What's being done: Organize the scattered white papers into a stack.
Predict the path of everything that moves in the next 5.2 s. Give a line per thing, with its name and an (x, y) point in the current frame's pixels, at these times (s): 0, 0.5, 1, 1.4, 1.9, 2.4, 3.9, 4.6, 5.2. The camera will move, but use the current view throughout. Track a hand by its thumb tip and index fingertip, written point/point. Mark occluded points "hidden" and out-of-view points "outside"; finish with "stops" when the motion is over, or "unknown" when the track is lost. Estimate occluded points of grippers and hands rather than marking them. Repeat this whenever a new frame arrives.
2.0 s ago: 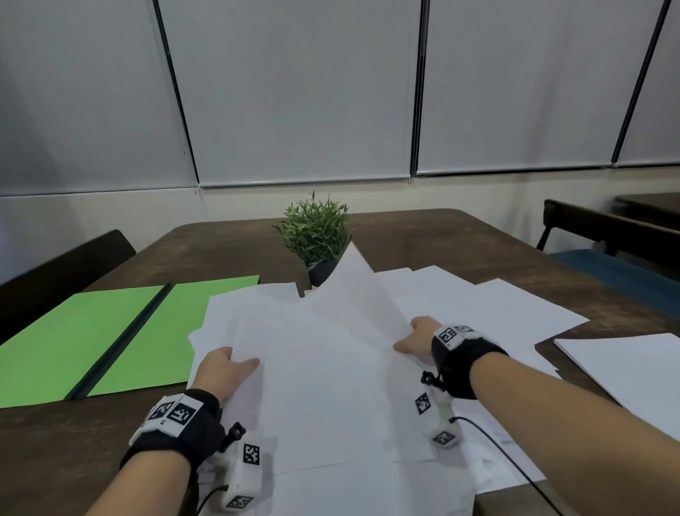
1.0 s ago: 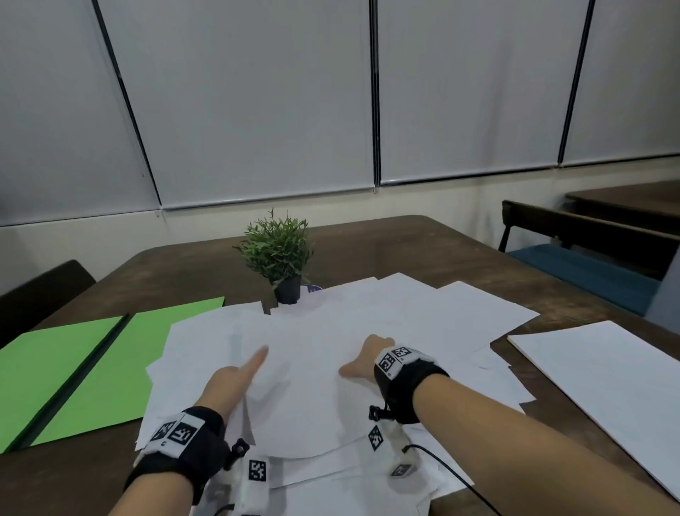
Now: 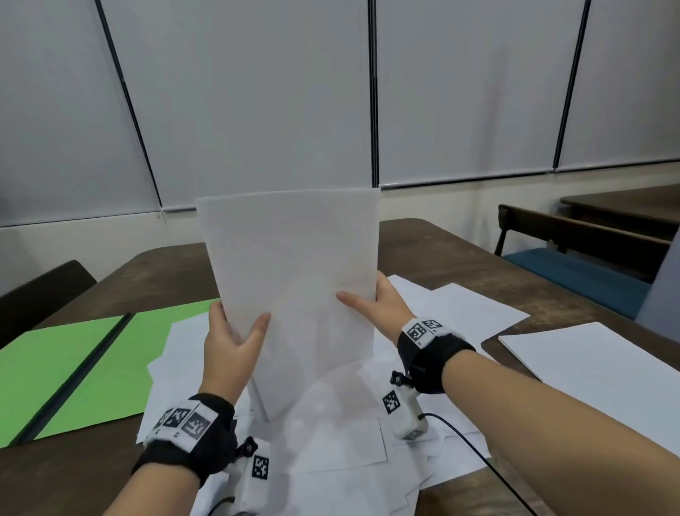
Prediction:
bundle of white papers: (297, 293) (309, 360) (299, 376) (300, 381) (300, 378) (303, 378) (302, 371) (316, 367) (314, 368)
white paper sheet: hidden hidden (386, 319) (384, 322) (378, 309) (392, 254) hidden hidden hidden
white paper sheet: hidden hidden hidden hidden hidden hidden hidden (436, 314) (411, 315)
left hand: (267, 313)/(243, 297) (259, 356)/(262, 350) (252, 384)/(242, 385) (254, 380)/(233, 383) (253, 379)/(244, 383) (252, 372)/(241, 382) (253, 377)/(237, 382) (262, 376)/(259, 380) (262, 378)/(259, 381)
right hand: (336, 291)/(352, 277) (400, 335)/(425, 341) (400, 353)/(422, 348) (424, 311)/(436, 308) (403, 325)/(403, 326) (437, 225)/(441, 234) (360, 311)/(383, 314) (414, 333)/(431, 331) (411, 347)/(434, 333)

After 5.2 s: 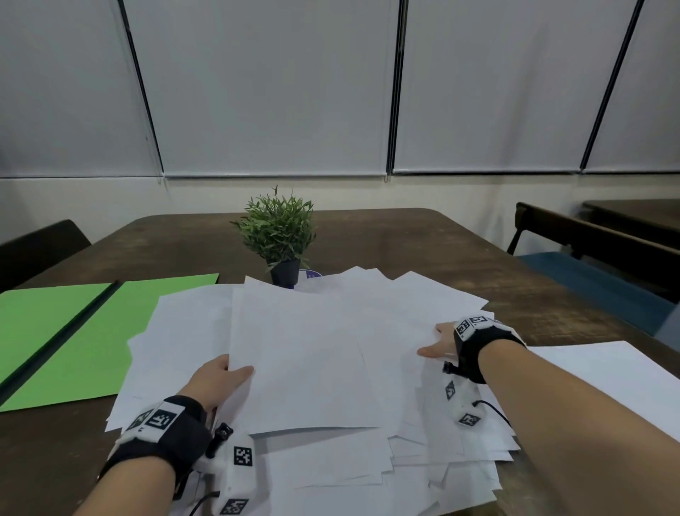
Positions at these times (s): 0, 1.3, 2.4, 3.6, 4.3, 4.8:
white paper sheet: (420, 314) (393, 311) hidden hidden hidden hidden
right hand: (417, 350)/(443, 336) (424, 312)/(433, 292) (384, 323)/(404, 317) (402, 347)/(430, 341) (407, 345)/(426, 337) (412, 340)/(428, 334)

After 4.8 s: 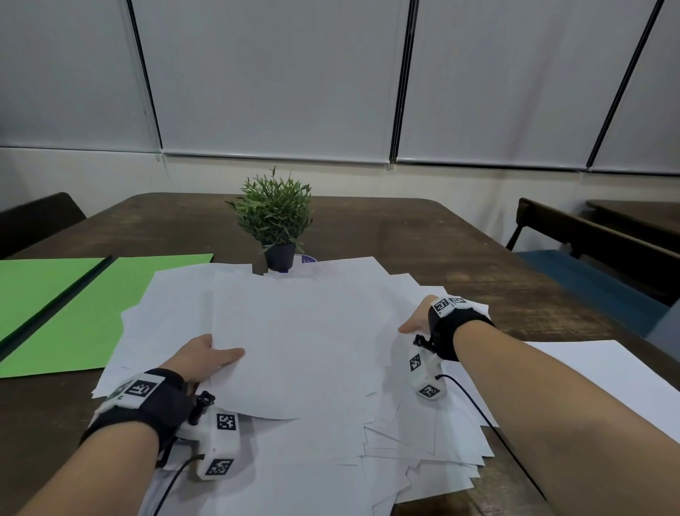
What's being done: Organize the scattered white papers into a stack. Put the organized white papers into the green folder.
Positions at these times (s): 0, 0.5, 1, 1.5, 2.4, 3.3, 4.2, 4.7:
thick stack of white paper: (616, 378) (616, 378) (616, 378) (616, 378) (616, 378) (616, 378) (616, 378) (673, 462)
bundle of white papers: (292, 351) (286, 345) (285, 343) (295, 322) (333, 232) (333, 260) outside hidden
few white paper sheets: (404, 335) (402, 251) (300, 302) hidden hidden hidden hidden hidden
left hand: (244, 350)/(226, 355) (234, 337)/(218, 346) (225, 306)/(249, 362) (239, 321)/(244, 306) (269, 216)/(254, 193) (279, 273)/(275, 275) (662, 447)/(594, 424) (606, 424)/(590, 400)
right hand: (403, 329)/(419, 324) (456, 265)/(458, 257) (355, 326)/(365, 318) (344, 321)/(368, 319) (371, 236)/(392, 212) (379, 282)/(387, 272) outside outside

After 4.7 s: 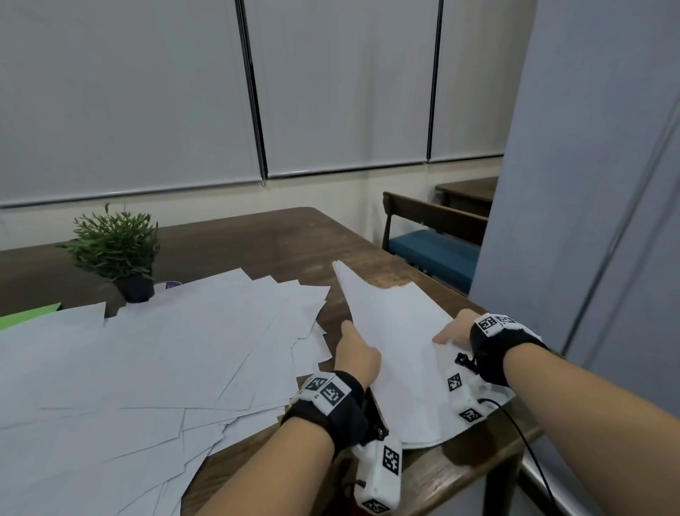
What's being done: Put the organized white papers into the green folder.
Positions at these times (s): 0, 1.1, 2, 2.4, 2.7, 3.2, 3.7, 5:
thick stack of white paper: (409, 356) (386, 260) (417, 359) (396, 326) stops
bundle of white papers: hidden hidden hidden (182, 333) (182, 333) (147, 344) (137, 354) (135, 362)
few white paper sheets: hidden hidden hidden hidden hidden hidden (264, 313) (272, 291)
left hand: (368, 345)/(361, 332) (346, 283)/(321, 263) (376, 346)/(360, 344) (174, 327)/(150, 325) (142, 363)/(104, 367) (155, 367)/(138, 367) (135, 376)/(123, 377) (115, 380)/(105, 388)
right hand: (435, 338)/(455, 331) (406, 274)/(425, 260) (434, 331)/(461, 319) (269, 312)/(291, 320) (222, 334)/(256, 333) (236, 354)/(263, 346) (234, 331)/(254, 343) (309, 280)/(312, 280)

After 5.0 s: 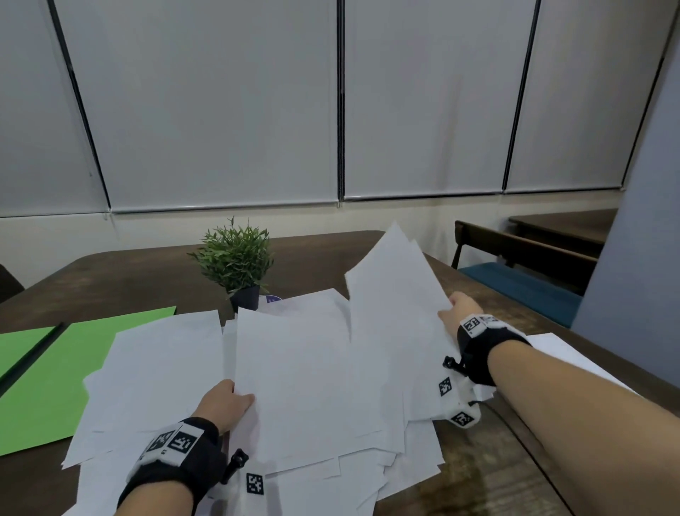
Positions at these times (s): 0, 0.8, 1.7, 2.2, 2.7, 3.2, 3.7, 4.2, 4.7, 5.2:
bundle of white papers: (303, 383) (305, 392) (314, 394) (308, 396) (322, 381) (317, 384) (316, 392) (310, 403) (317, 374) (320, 297)
few white paper sheets: (402, 319) (355, 224) hidden hidden hidden hidden hidden hidden hidden hidden
white paper sheet: hidden hidden hidden hidden (418, 355) (409, 355) (384, 255) (322, 350) hidden hidden
left hand: (249, 394)/(239, 401) (234, 369)/(228, 385) (257, 401)/(235, 401) (256, 405)/(230, 402) (257, 371)/(234, 376) (258, 394)/(230, 395) (248, 381)/(226, 389) (242, 341)/(245, 363) (284, 365)/(254, 376) (264, 303)/(260, 272)
right hand: (442, 312)/(445, 311) (408, 210)/(408, 212) (381, 348)/(402, 345) (385, 338)/(413, 368) (397, 345)/(423, 324) (407, 347)/(424, 335) (421, 268)/(437, 264) (370, 355)/(369, 356) (354, 402)/(367, 383) (353, 289)/(362, 270)

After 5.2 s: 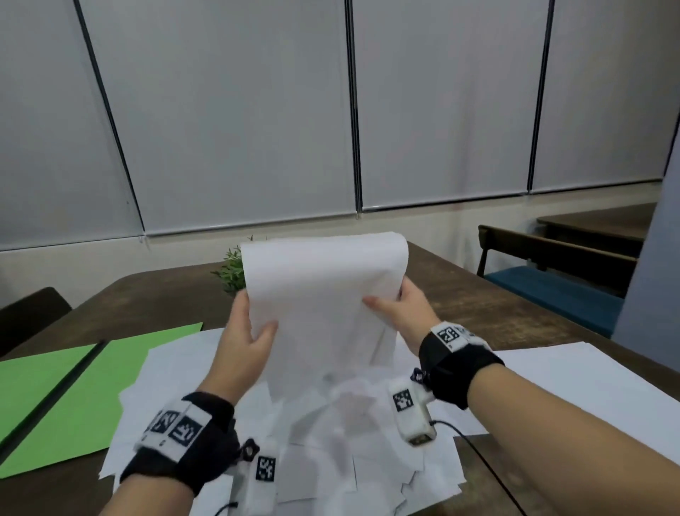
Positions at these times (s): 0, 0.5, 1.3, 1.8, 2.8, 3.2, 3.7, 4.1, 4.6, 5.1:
bundle of white papers: (324, 314) (321, 310) (312, 305) (307, 272) (312, 319) (376, 366) (377, 410) (373, 408) (383, 402) (373, 405)
few white paper sheets: hidden hidden hidden hidden hidden (285, 388) (285, 388) (279, 372) (266, 303) (249, 223)
left hand: (276, 319)/(271, 290) (281, 300)/(267, 281) (271, 282)/(248, 264) (258, 269)/(254, 264) (272, 311)/(259, 297) (272, 374)/(238, 373) (267, 408)/(234, 409) (241, 385)/(232, 379) (208, 272)/(197, 260) (177, 211)/(156, 199)
right hand: (365, 302)/(373, 283) (364, 305)/(366, 296) (357, 285)/(357, 273) (351, 275)/(354, 266) (349, 324)/(352, 310) (420, 356)/(418, 348) (426, 385)/(431, 375) (424, 381)/(433, 374) (420, 371)/(439, 361) (425, 389)/(435, 377)

